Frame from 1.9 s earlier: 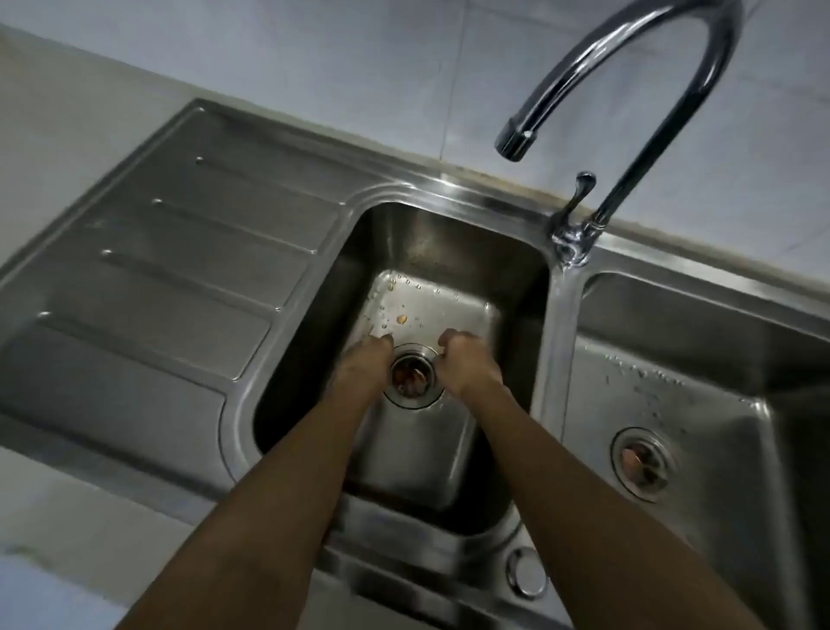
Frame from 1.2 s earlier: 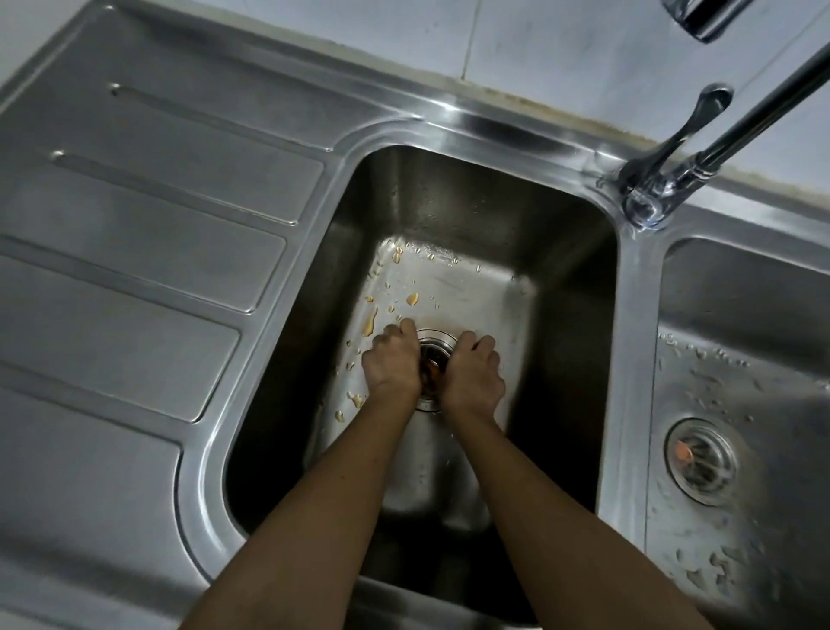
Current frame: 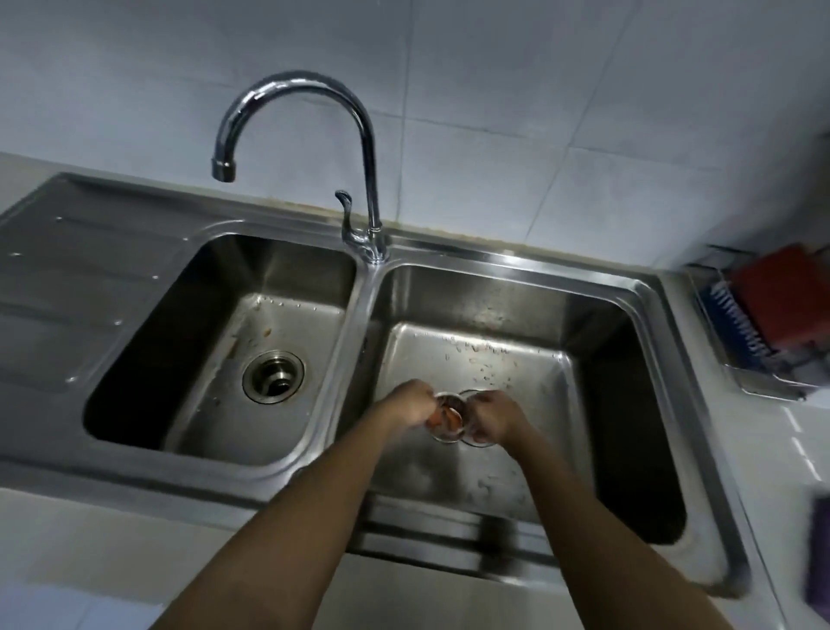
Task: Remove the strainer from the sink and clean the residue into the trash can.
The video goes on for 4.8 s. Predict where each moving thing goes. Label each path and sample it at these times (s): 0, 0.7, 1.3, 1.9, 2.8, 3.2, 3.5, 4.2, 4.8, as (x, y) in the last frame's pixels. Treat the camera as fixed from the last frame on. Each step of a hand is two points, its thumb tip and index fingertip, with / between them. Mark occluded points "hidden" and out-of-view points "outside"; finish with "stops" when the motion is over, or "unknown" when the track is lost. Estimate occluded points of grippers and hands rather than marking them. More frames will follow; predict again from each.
metal sink strainer basket: (447, 418) (463, 467) stops
metal sink strainer basket: (477, 419) (477, 419) (477, 419) (502, 425) (520, 481) stops
left hand: (430, 411)/(435, 417) (447, 445)/(441, 430) (461, 413)/(455, 387) (498, 418)/(489, 407) (522, 466)/(517, 455) (617, 411)/(615, 383) (720, 429)/(719, 385) (742, 448)/(723, 388) (674, 415)/(647, 377)
right hand: (469, 404)/(464, 413) (500, 447)/(494, 456) (485, 417)/(506, 390) (509, 415)/(522, 414) (551, 464)/(554, 467) (689, 408)/(693, 390) (819, 403)/(816, 377) (760, 367)/(752, 361) (813, 295)/(802, 300)

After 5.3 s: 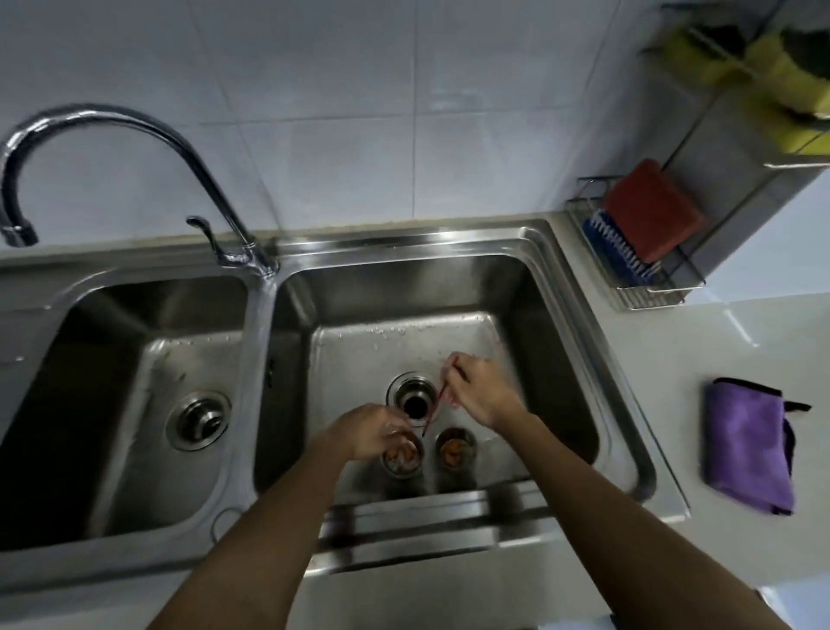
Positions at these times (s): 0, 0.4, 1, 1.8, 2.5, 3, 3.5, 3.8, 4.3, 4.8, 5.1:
metal sink strainer basket: (402, 455) (406, 453) (400, 415) outside outside (818, 629) outside outside (786, 624) (786, 620) (777, 617)
thin red stick: (436, 404) (422, 440) (415, 423) outside outside outside outside outside outside outside outside
left hand: (403, 442)/(411, 431) (402, 475)/(413, 422) (406, 447)/(402, 390) outside outside outside outside outside outside outside outside
right hand: (445, 369)/(443, 385) (427, 431)/(422, 437) (428, 411)/(420, 416) outside outside outside outside outside outside outside outside

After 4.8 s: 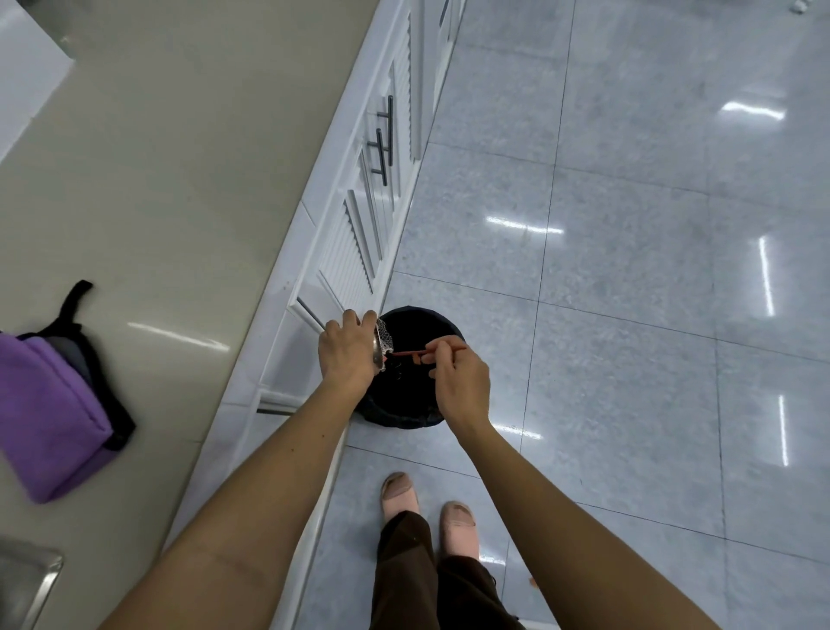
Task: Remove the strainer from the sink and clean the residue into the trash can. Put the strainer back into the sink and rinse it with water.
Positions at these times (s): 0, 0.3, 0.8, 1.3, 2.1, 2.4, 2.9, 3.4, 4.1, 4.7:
metal sink strainer basket: (381, 346) (381, 349) (379, 359) (305, 331) outside outside outside outside stops
thin red stick: (418, 352) (414, 353) (422, 363) (216, 474) outside outside outside outside outside outside
left hand: (376, 365)/(367, 317) (376, 370)/(365, 323) (379, 384)/(358, 335) (356, 345)/(281, 263) outside outside outside outside outside outside
right hand: (444, 344)/(424, 348) (435, 348)/(416, 351) (452, 350)/(432, 354) (334, 264)/(334, 274) outside outside outside outside outside outside

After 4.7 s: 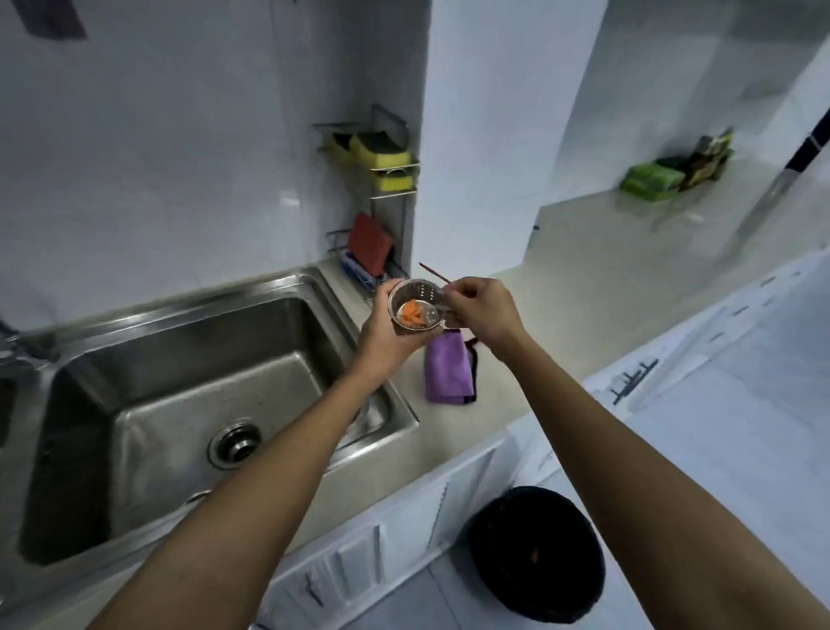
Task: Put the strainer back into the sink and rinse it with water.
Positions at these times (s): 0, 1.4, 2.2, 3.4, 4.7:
metal sink strainer basket: (416, 307) (546, 498) (549, 515) (549, 510) (547, 521)
thin red stick: (438, 275) (596, 485) (587, 502) (576, 508) (578, 513)
left hand: (441, 336)/(409, 288) (549, 510)/(541, 475) (563, 519)/(539, 483) (553, 521)/(546, 484) (562, 532)/(541, 490)
right hand: (446, 298)/(439, 300) (619, 490)/(603, 492) (610, 506)/(594, 506) (598, 507)/(583, 512) (595, 510)/(579, 511)

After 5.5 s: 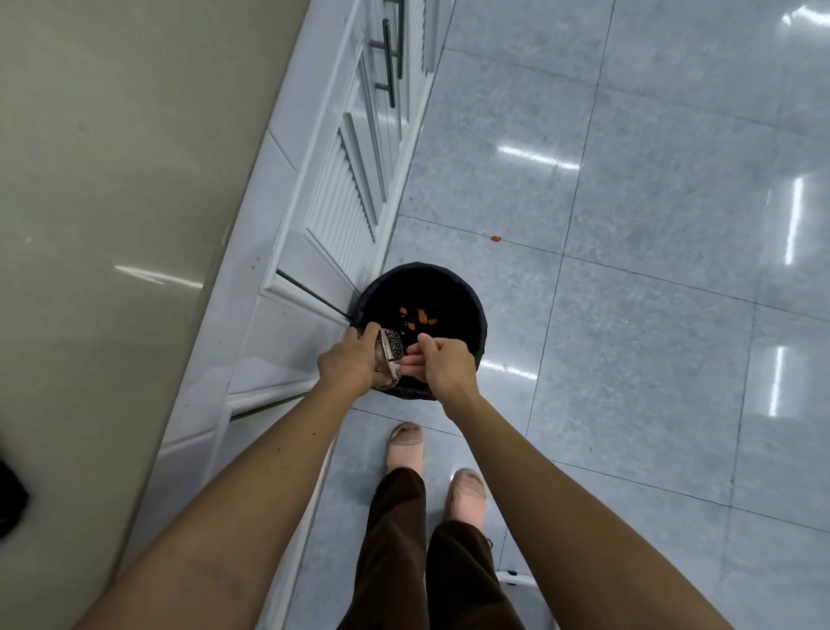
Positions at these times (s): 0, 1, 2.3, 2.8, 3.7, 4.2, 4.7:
metal sink strainer basket: (386, 359) (397, 325) (398, 318) (413, 331) (412, 334) (403, 344) (405, 330)
thin red stick: (403, 360) (424, 310) (435, 335) (461, 347) (501, 316) (448, 330) (422, 332)
left hand: (391, 379)/(373, 331) (382, 348)/(392, 300) (365, 339)/(398, 304) (395, 338)/(419, 302) (425, 370)/(398, 307) (419, 379)/(398, 306) (400, 360)/(402, 298)
right hand: (425, 334)/(407, 355) (439, 295)/(425, 314) (471, 324)/(447, 336) (501, 335)/(476, 345) (537, 296)/(510, 312) (455, 322)/(442, 324) (442, 326)/(427, 326)

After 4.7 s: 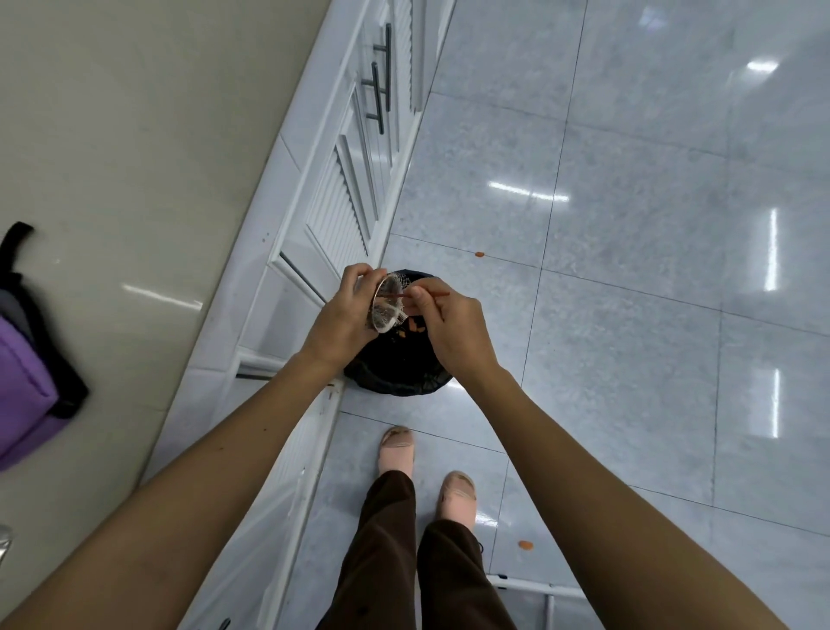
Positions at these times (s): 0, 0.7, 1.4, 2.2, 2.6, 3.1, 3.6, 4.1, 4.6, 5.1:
metal sink strainer basket: (388, 303) (385, 335) (394, 334) hidden outside outside outside outside outside outside
thin red stick: (399, 295) (404, 331) (458, 325) outside outside outside outside hidden hidden hidden
left hand: (384, 328)/(385, 275) (386, 358)/(371, 311) (402, 365)/(386, 311) unknown
right hand: (415, 288)/(404, 291) (420, 326)/(402, 334) (479, 326)/(463, 321) outside outside outside outside outside outside outside

